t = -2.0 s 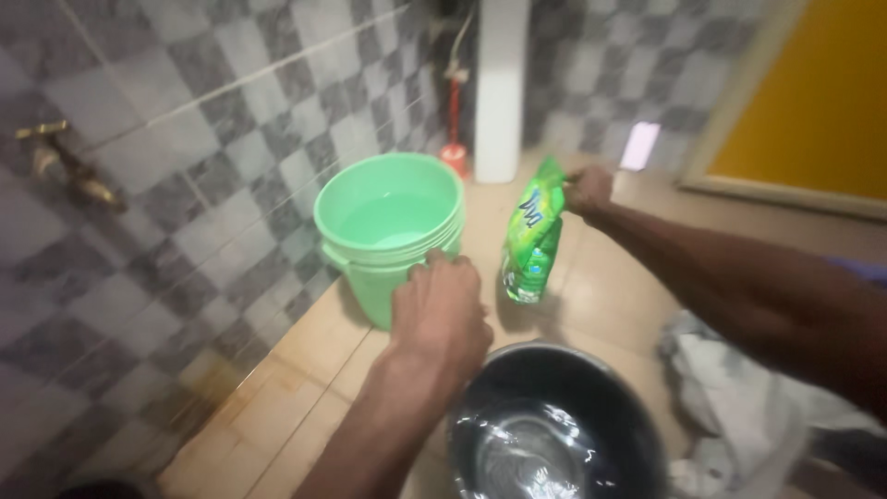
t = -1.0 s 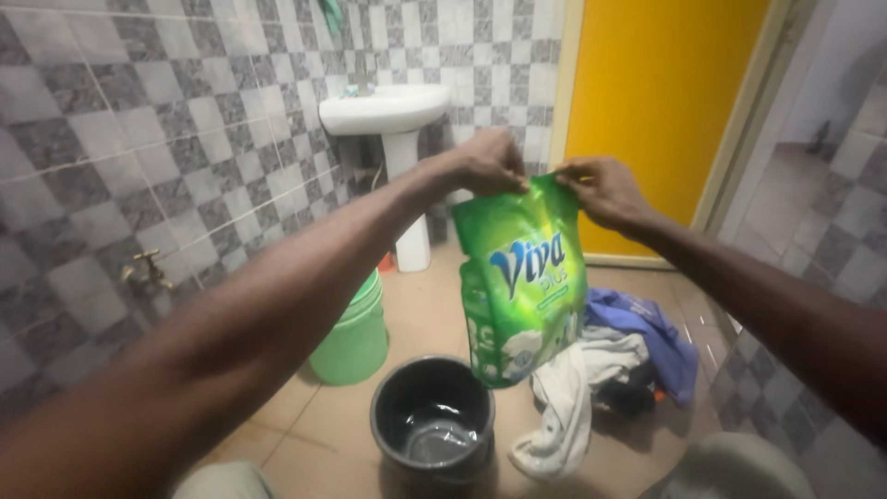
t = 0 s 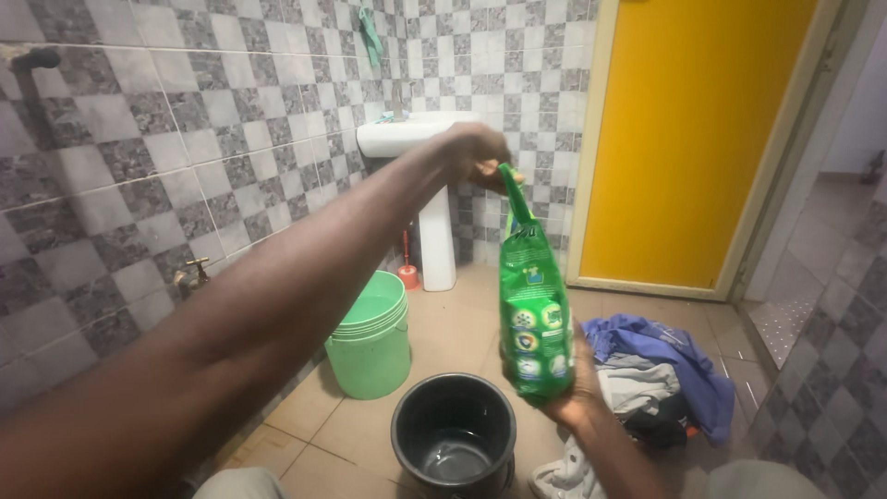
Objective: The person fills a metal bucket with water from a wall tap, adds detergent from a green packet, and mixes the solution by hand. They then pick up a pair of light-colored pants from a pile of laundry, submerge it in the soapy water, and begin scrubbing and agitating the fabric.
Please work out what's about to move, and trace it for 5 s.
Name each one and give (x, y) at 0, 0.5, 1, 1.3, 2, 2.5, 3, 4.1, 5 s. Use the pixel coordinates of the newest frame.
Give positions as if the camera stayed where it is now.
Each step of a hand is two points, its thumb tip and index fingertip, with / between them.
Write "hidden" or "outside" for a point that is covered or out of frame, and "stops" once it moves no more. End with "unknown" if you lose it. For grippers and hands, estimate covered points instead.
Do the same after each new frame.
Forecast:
green Viva detergent packet: (535, 302) (538, 309) (536, 351) (551, 402) (567, 426) (560, 427) (545, 430) (547, 434) (538, 438)
left hand: (514, 160)/(512, 164) (483, 175)/(486, 200) (544, 364)/(537, 364) (535, 404)/(543, 401) (512, 392)/(548, 401) (521, 402)/(540, 406) (500, 399)/(528, 408) (506, 403)/(530, 413) (492, 398)/(518, 411)
right hand: (569, 311)/(513, 319) (569, 317)/(522, 326) (568, 372)/(561, 402) (586, 366)/(581, 389) (549, 392)/(553, 406) (537, 391)/(546, 401) (519, 392)/(526, 411) (515, 402)/(520, 417) (509, 405)/(519, 424)

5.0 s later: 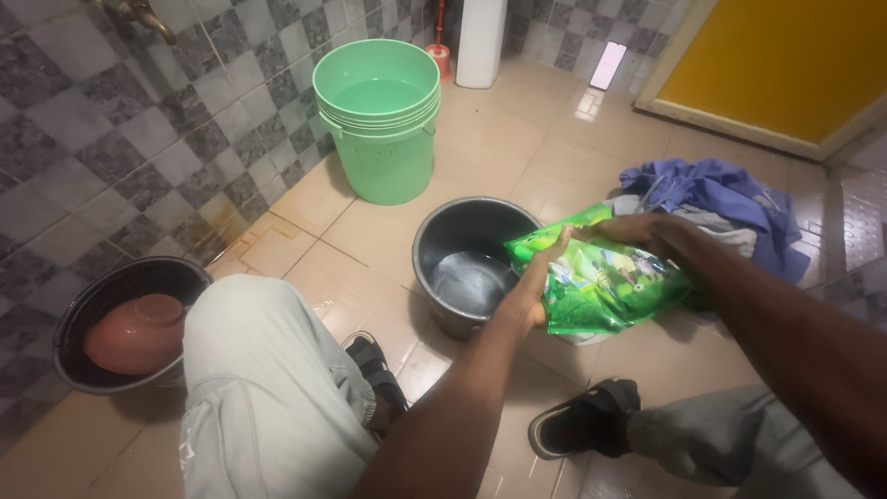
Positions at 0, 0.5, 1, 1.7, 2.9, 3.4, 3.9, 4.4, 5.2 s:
green Viva detergent packet: (606, 277) (602, 281) (594, 280) (653, 229) (673, 262) (709, 278) (701, 293) (637, 258) (592, 217)
left hand: (565, 229)/(592, 247) (567, 241)/(588, 256) (570, 247)/(585, 255) (676, 294)/(616, 227) (657, 324)/(624, 219) (736, 275)/(696, 199) (738, 208)/(745, 115) (724, 169)/(697, 154) (658, 106)/(614, 93)
right hand: (576, 235)/(578, 256) (576, 245)/(580, 261) (572, 232)/(574, 255) (642, 244)/(606, 245) (824, 76)/(763, 141) (880, 61)/(802, 129) (822, 25)/(790, 102) outside/(840, 74) (699, 214)/(721, 193)

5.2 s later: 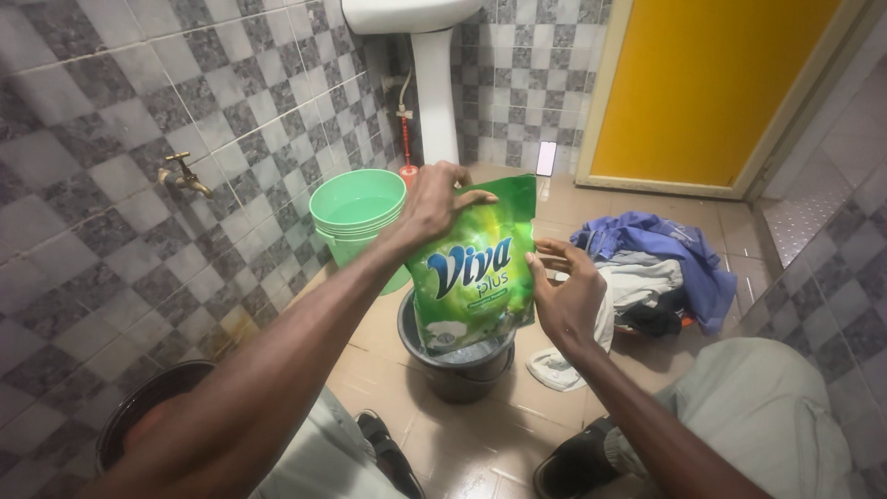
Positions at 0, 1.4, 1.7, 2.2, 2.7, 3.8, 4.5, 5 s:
green Viva detergent packet: (474, 270) (439, 327) stops
left hand: (492, 200)/(470, 197) (446, 279)/(442, 274) (439, 279)/(441, 276) (441, 280)/(439, 279) (441, 280)/(439, 278) (429, 275)/(432, 273) (429, 270)/(428, 276) (427, 267)/(427, 275)
right hand: (530, 256)/(541, 242) (464, 300)/(482, 286) (464, 299)/(469, 285) (466, 303)/(460, 290) (464, 302)/(464, 288) (454, 308)/(446, 291) (455, 299)/(457, 294) (448, 304)/(453, 293)

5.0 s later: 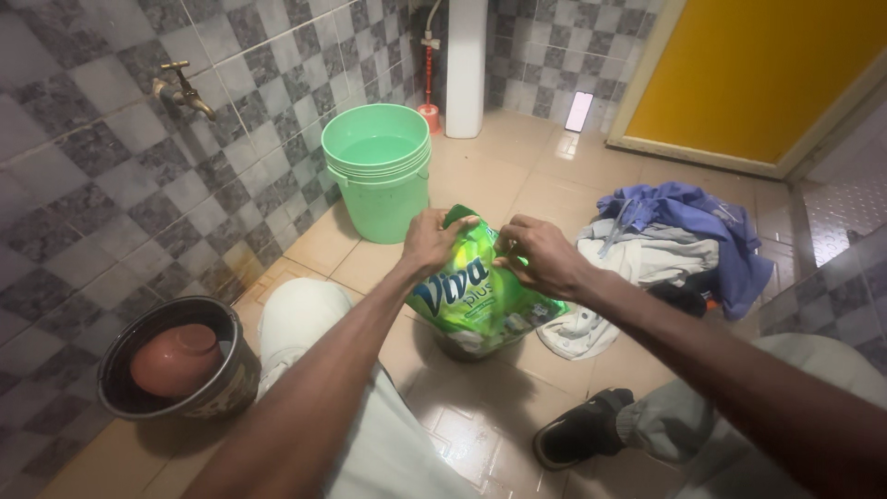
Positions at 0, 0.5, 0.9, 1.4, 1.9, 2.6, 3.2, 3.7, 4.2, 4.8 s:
green Viva detergent packet: (480, 287) (468, 289) (466, 295) (471, 298) (474, 299) (485, 297) (475, 295) (478, 288) (510, 284) (588, 254)
left hand: (475, 220)/(472, 228) (475, 219)/(470, 234) (480, 223)/(476, 232) (482, 223)/(479, 233) (487, 223)/(487, 227) (486, 233)/(500, 226) (486, 230)/(496, 225) (486, 223)/(491, 220) (519, 224)/(537, 216) (568, 141)/(541, 144)
right hand: (498, 264)/(504, 252) (490, 257)/(497, 259) (494, 257)/(503, 252) (490, 260)/(504, 254) (504, 261)/(508, 248) (511, 250)/(509, 253) (513, 258)/(511, 250) (526, 258)/(527, 239) (576, 238)/(578, 237) (598, 274)/(570, 286)

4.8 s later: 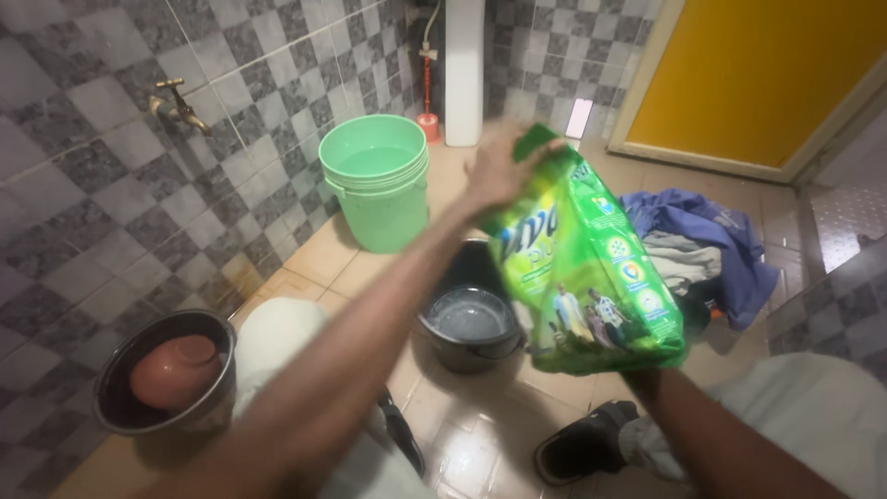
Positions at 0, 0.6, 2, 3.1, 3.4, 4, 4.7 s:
green Viva detergent packet: (582, 263) (560, 318) (564, 309) (561, 309) (556, 309) (559, 310) (565, 316)
left hand: (558, 150)/(532, 153) (549, 268)/(561, 280) (540, 278)/(556, 284) (539, 282)/(550, 286) (535, 282)/(546, 288) (541, 282)/(552, 283) (554, 279)/(567, 286)
right hand: (593, 283)/(566, 295) (583, 287)/(570, 312) (568, 268)/(599, 314) (565, 271)/(594, 312) (559, 268)/(590, 315) (565, 271)/(592, 314) (584, 283)/(598, 325)

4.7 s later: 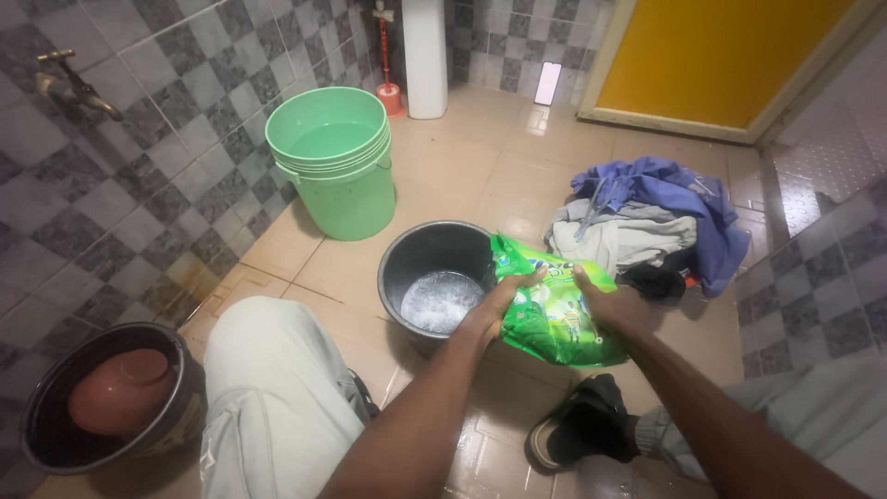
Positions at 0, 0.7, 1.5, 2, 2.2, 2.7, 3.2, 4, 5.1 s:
green Viva detergent packet: (556, 305) (620, 258) (663, 205) (749, 294) (746, 328) (766, 295) (760, 289) stops
black bucket with gray rim: (439, 286) (439, 286) (439, 286) (439, 286) (439, 286) (439, 286) (431, 283) (468, 324) (515, 351)
left hand: (546, 270)/(559, 276) (599, 158)/(567, 174) (758, 107)/(734, 113) (792, 208)/(765, 220) (724, 235)/(700, 248) (666, 282)/(648, 288) (513, 333)/(497, 288) (531, 370)/(531, 361) (468, 307)/(465, 285)
right hand: (576, 272)/(591, 314) (637, 290)/(589, 282) (748, 209)/(764, 139) (815, 265)/(817, 266) (786, 321)/(806, 307) (774, 282)/(837, 265) (601, 243)/(613, 235) (538, 343)/(541, 339) (481, 390)/(487, 392)

